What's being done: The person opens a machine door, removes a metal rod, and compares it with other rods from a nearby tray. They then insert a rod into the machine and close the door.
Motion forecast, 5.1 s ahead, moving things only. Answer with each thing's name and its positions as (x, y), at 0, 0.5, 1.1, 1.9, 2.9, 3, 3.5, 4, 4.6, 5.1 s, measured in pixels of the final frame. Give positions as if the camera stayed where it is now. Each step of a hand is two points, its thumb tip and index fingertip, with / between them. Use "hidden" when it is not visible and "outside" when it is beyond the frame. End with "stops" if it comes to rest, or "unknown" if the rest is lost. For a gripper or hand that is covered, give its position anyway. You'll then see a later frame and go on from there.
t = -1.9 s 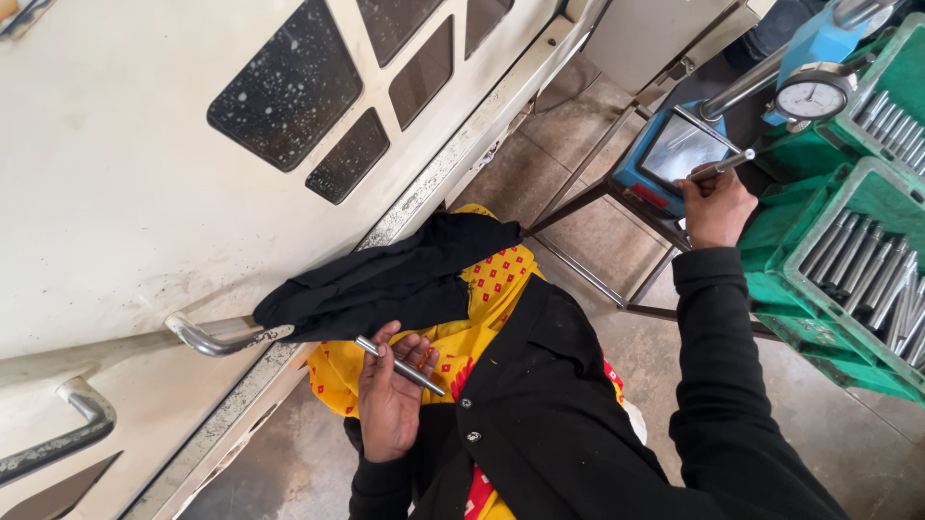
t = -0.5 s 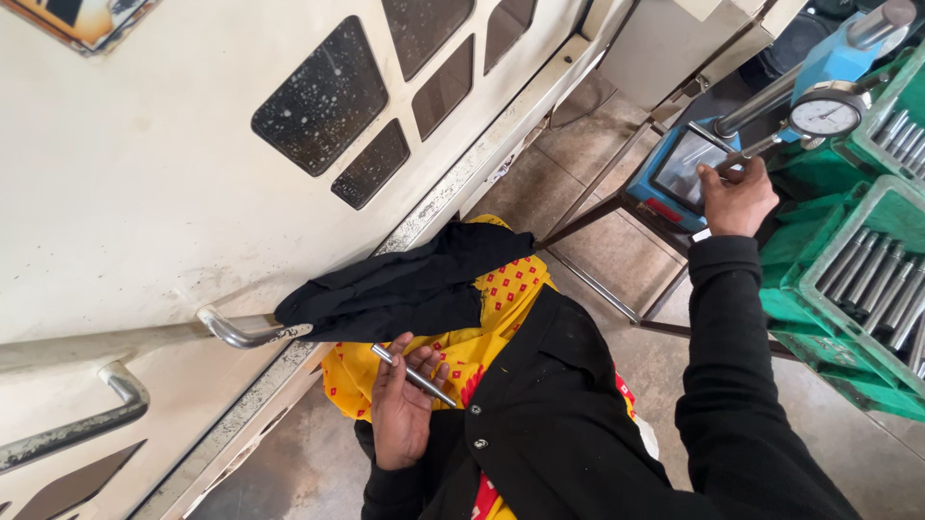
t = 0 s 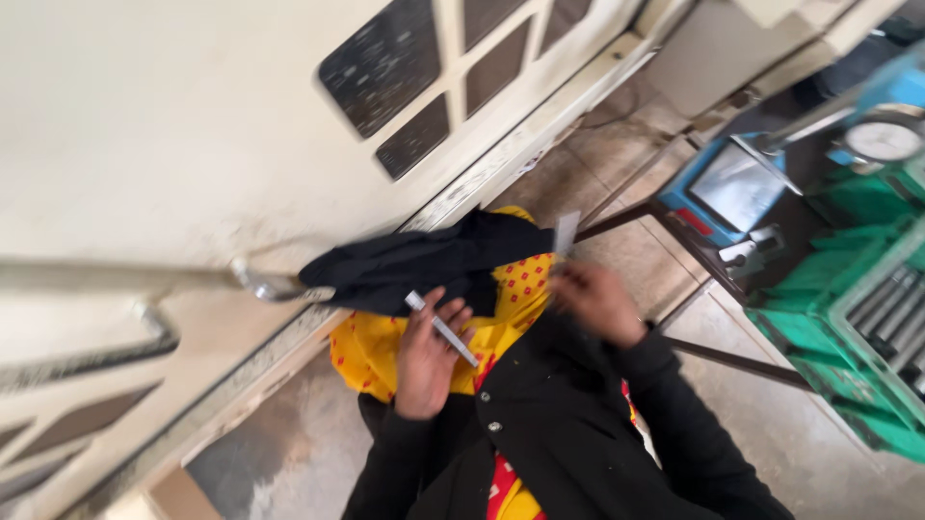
shiny steel rod: (562, 248) (494, 318) (443, 345) (431, 352) (432, 353) (432, 353) (433, 350) (441, 344) (435, 350) (433, 352)
shiny steel rod: (442, 328) (472, 337) (771, 199) (779, 186) (786, 172) (784, 171) (772, 195) (774, 243) (763, 229) (759, 209)
left hand: (424, 314)/(439, 293) (463, 312)/(477, 289) (426, 317)/(446, 299) (413, 324)/(432, 307) (415, 325)/(433, 308) (416, 325)/(433, 309) (413, 325)/(431, 308) (423, 318)/(443, 302) (418, 324)/(437, 310) (414, 326)/(434, 312)
right hand: (555, 284)/(555, 282) (501, 343)/(504, 332) (740, 208)/(752, 203) (734, 194)/(754, 191) (738, 179)/(757, 180) (737, 179)/(757, 178) (741, 193)/(744, 193) (766, 238)/(753, 232) (767, 225)/(788, 223) (754, 204)/(778, 206)

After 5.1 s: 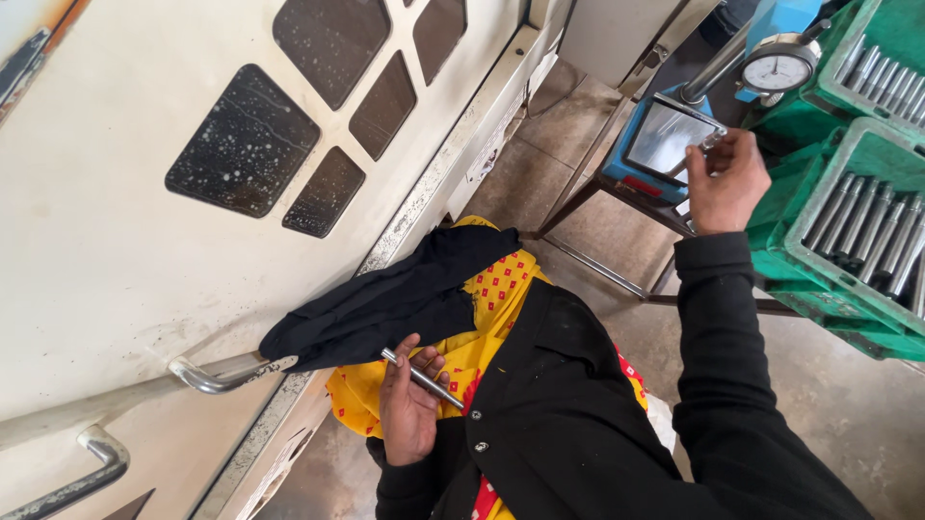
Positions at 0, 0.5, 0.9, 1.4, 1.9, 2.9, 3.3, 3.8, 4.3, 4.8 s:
shiny steel rod: (423, 378) (423, 378) (424, 379) (422, 382) (423, 383) (420, 382) (419, 383) (474, 342) (449, 357) (460, 348)
shiny steel rod: (697, 155) (703, 147) (703, 152) (708, 137) (713, 120) (709, 120) (771, 185) (507, 355) (460, 357) (473, 346)
flat metal gauge plate with keyhole slot: hidden hidden hidden hidden hidden hidden (694, 209) (694, 209) (697, 205) (599, 283)
left hand: (398, 359)/(415, 339) (399, 358)/(415, 339) (399, 359)/(415, 340) (396, 363)/(413, 342) (394, 365)/(412, 344) (393, 361)/(411, 341) (391, 361)/(410, 342) (456, 308)/(480, 290) (431, 330)/(446, 315) (438, 322)/(455, 301)
right hand: (691, 151)/(713, 147) (675, 164)/(690, 161) (674, 165)/(685, 160) (674, 149)/(689, 143) (675, 135)/(690, 128) (675, 125)/(694, 117) (747, 171)/(736, 170) (506, 334)/(487, 321) (684, 232)/(695, 210) (578, 271)/(568, 258)

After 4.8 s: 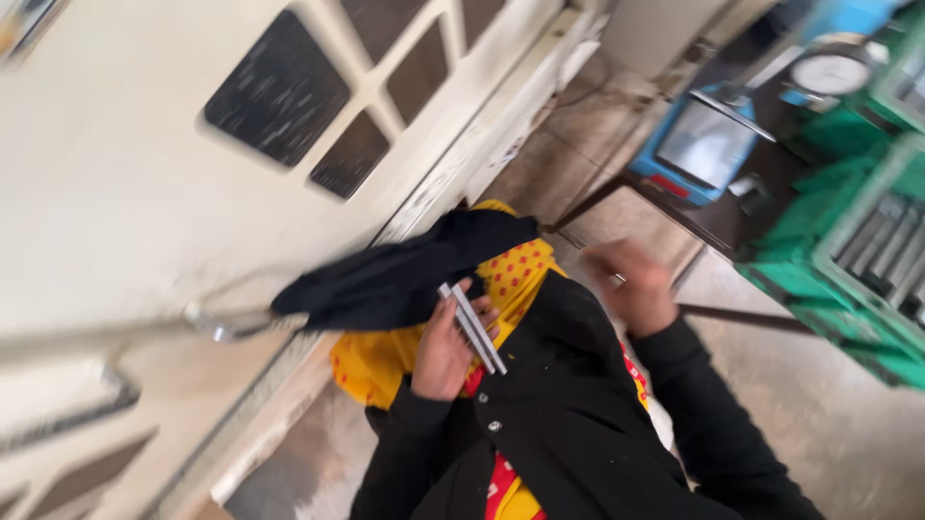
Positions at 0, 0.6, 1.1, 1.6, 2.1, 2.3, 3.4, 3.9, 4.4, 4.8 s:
shiny steel rod: (467, 329) (464, 322) (453, 320) (441, 341) (446, 333) (443, 340) (460, 349) (464, 325) (447, 342) (495, 340)
shiny steel rod: (480, 329) (474, 316) (479, 310) (477, 330) (487, 311) (482, 319) (464, 320) (469, 313) (470, 323) (512, 344)
flat metal gauge plate with keyhole slot: (614, 277) (466, 331) (433, 349) (437, 345) (432, 339) (430, 347) (443, 354) (434, 343) (435, 350) (438, 338)
left hand: (447, 301)/(466, 282) (468, 330)/(444, 284) (409, 318)/(433, 310) (414, 313)/(444, 318) (411, 312)/(440, 314) (406, 315)/(441, 321) (421, 316)/(449, 325) (420, 312)/(446, 318) stops
right hand: (594, 264)/(586, 250) (484, 315)/(463, 309) (477, 326)/(468, 309) (465, 347)/(466, 332) (469, 335)/(461, 320) (466, 342)/(459, 328) (466, 357)/(459, 341) (463, 355)/(451, 312) (467, 345)/(464, 335) (458, 362)/(480, 344)

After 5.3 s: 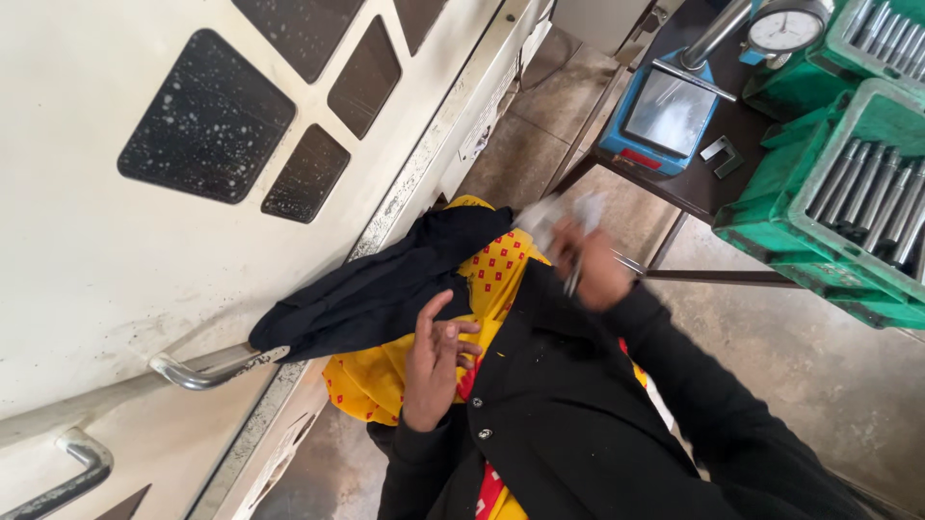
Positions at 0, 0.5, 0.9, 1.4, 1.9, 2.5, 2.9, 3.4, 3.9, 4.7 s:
shiny steel rod: (575, 260) (649, 165) (698, 176) (694, 186) (690, 195) (550, 280) (470, 293) (434, 332) (433, 342) (422, 341)
shiny steel rod: (584, 260) (656, 168) (707, 178) hidden hidden (558, 276) (482, 289) (469, 316) (468, 322) (467, 329)
flat metal gauge plate with keyhole slot: (541, 220) (649, 126) stops
small U-shaped metal snap gauge: (721, 156) (721, 156) (721, 156) (721, 156) (712, 179) (534, 284) (436, 338) (442, 335) (433, 347) (425, 342)
left hand: (451, 323)/(451, 294) (443, 337)/(446, 315) (440, 338)/(445, 316) (443, 341)/(450, 323) (448, 341)/(454, 323) (456, 318)/(477, 305) (425, 321)/(447, 308) (425, 317)/(443, 304) (416, 329)/(434, 317) (408, 328)/(427, 313)
right hand: (563, 225)/(553, 229) (653, 130)/(641, 135) (676, 159)/(691, 161) (696, 171)/(714, 156) (674, 204)/(707, 179) (543, 303)/(537, 284) (468, 305)/(442, 281) (458, 335)/(450, 316) (456, 343)/(448, 329) (442, 345)/(439, 325)

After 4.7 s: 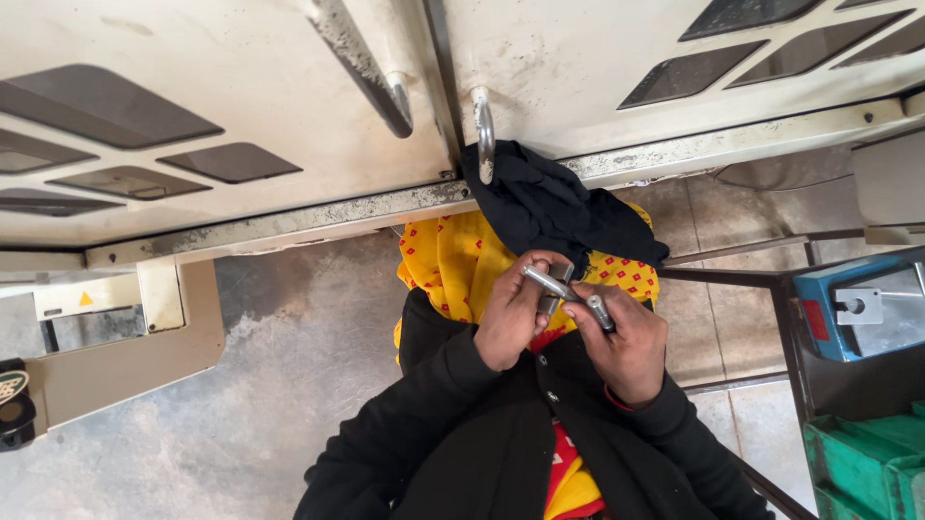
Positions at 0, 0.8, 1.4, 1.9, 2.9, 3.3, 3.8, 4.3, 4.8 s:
shiny steel rod: (555, 286) (574, 301) (547, 289) (554, 300) (553, 283) (543, 280) (539, 293) (556, 320) (566, 276)
shiny steel rod: (601, 313) (609, 311) (589, 321) (584, 312) (587, 281) (585, 296) (583, 290) (587, 306) (597, 285)
small U-shaped metal snap gauge: (555, 289) (548, 306) (545, 291) (556, 298) (527, 292) (538, 284) (546, 292) (566, 300) (540, 306)
left hand: (542, 265)/(566, 269) (542, 266)/(566, 275) (534, 262)/(560, 270) (547, 270)/(571, 284) (525, 257)/(539, 273) (530, 261)/(553, 265) (536, 265)/(561, 277) (557, 269)/(569, 287) (564, 291)/(562, 272)
right hand: (568, 305)/(582, 289) (562, 314)/(583, 305) (565, 310)/(569, 289) (552, 325)/(567, 305) (569, 302)/(571, 291) (561, 303)/(576, 292) (565, 302)/(561, 306) (542, 332)/(554, 321) (576, 305)/(578, 275)

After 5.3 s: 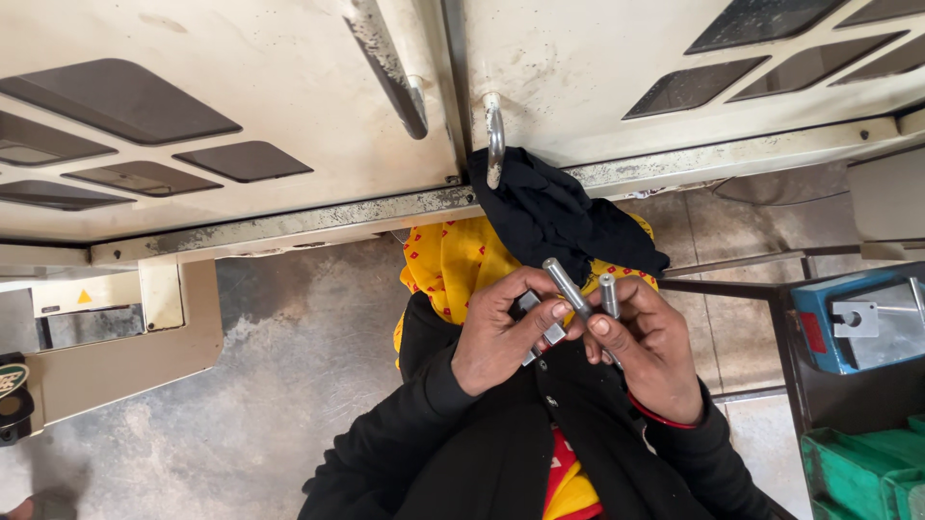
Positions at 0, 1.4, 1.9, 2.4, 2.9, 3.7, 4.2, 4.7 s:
shiny steel rod: (572, 293) (600, 338) (598, 339) (817, 427) outside outside outside outside
shiny steel rod: (611, 306) (615, 334) (612, 340) (817, 438) outside outside outside outside
small U-shaped metal snap gauge: (541, 324) hidden hidden (582, 360) (593, 353) hidden hidden hidden
left hand: (562, 306)/(562, 299) (606, 357)/(615, 313) (598, 352)/(606, 321) (608, 364)/(626, 346) (615, 341)/(629, 329) (584, 336)/(597, 326) (608, 349)/(623, 336) (652, 348)/(663, 335)
right hand: (598, 321)/(591, 307) (597, 349)/(582, 327) (580, 354)/(570, 329) (803, 430)/(799, 415) outside outside outside (893, 474)/(869, 438)

